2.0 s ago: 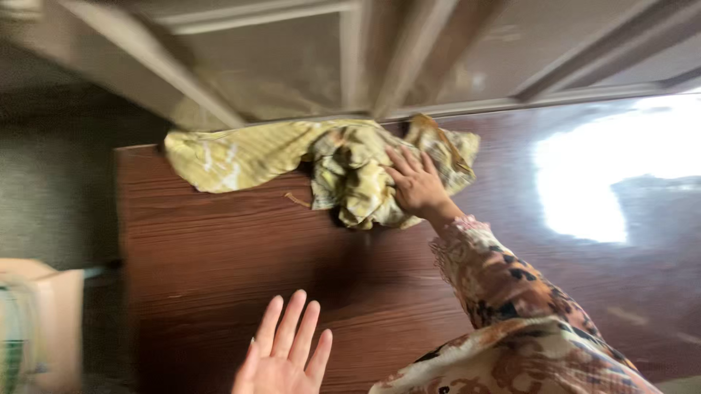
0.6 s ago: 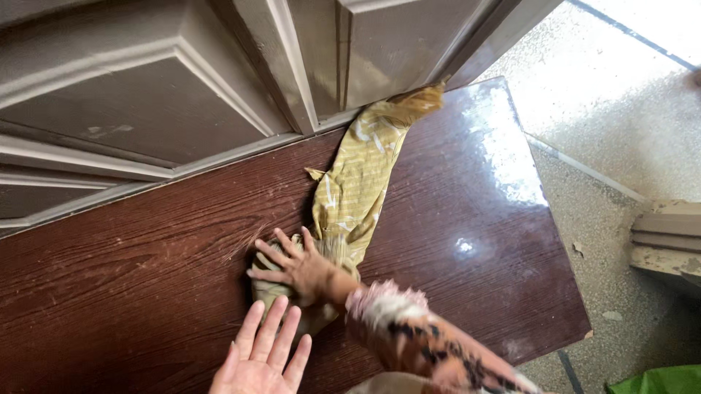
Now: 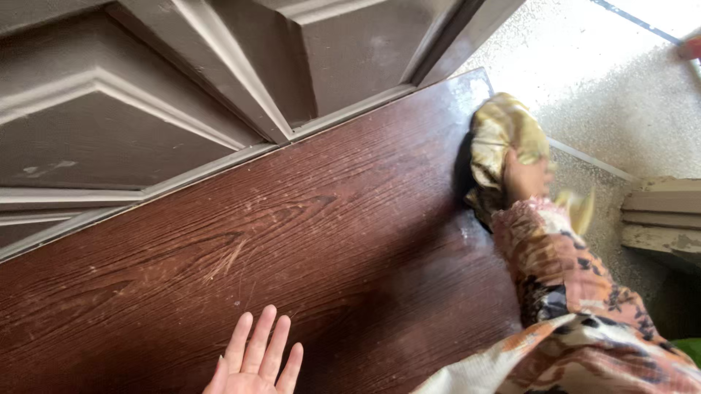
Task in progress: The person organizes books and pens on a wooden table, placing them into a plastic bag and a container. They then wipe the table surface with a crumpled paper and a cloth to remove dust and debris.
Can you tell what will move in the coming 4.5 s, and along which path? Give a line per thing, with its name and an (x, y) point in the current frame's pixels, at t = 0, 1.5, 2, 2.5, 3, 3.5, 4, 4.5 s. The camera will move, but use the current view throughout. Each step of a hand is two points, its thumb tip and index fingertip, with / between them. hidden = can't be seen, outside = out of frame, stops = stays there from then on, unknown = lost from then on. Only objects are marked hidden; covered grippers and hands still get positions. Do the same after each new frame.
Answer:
yellow patterned cloth: (507, 148) (500, 171) (284, 246) (286, 290) (620, 380) outside (341, 332) (338, 294)
left hand: (221, 356)/(248, 318) (217, 372)/(245, 342) outside outside outside outside outside outside
right hand: (506, 149)/(542, 151) (417, 212)/(439, 196) outside/(248, 373) (400, 359)/(398, 338) (585, 375)/(630, 348) outside (419, 305)/(454, 265) (342, 301)/(376, 273)

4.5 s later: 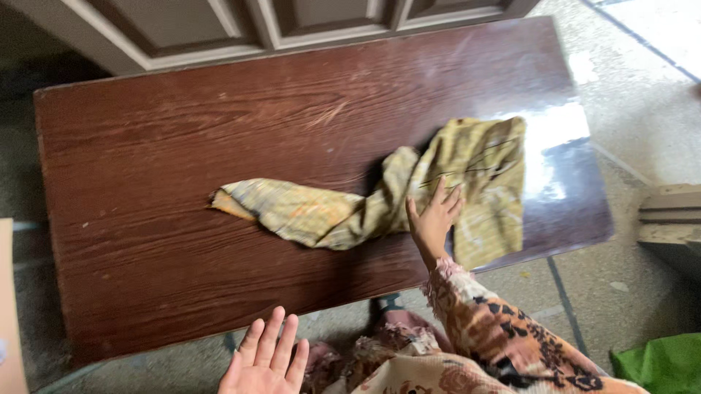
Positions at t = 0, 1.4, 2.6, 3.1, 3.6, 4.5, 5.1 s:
yellow patterned cloth: (405, 195) (183, 214) (82, 213) (137, 314) (296, 267) (582, 238) (432, 300)
left hand: (235, 350)/(260, 322) outside (105, 385)/(93, 365) outside outside/(132, 372) (272, 316)/(312, 297) outside
right hand: (408, 201)/(444, 178) (253, 173)/(242, 148) (92, 230)/(82, 193) (177, 324)/(148, 308) (319, 287)/(305, 260) (590, 249)/(579, 246) (479, 319)/(437, 279)

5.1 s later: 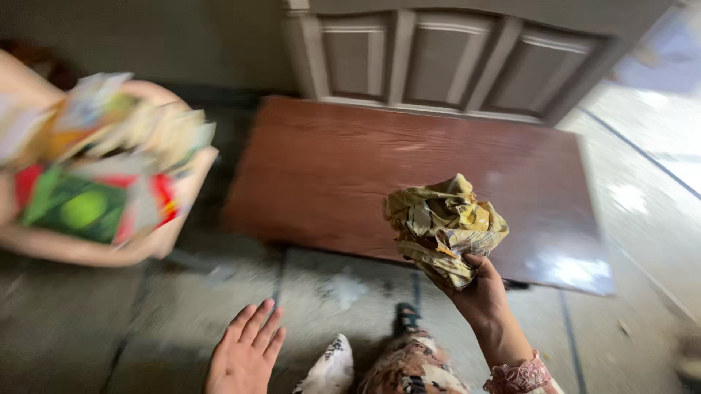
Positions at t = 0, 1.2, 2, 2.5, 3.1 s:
yellow patterned cloth: (444, 228) outside hidden hidden hidden
left hand: (231, 328)/(255, 306) outside unknown
right hand: (468, 257)/(450, 240) outside outside outside outside

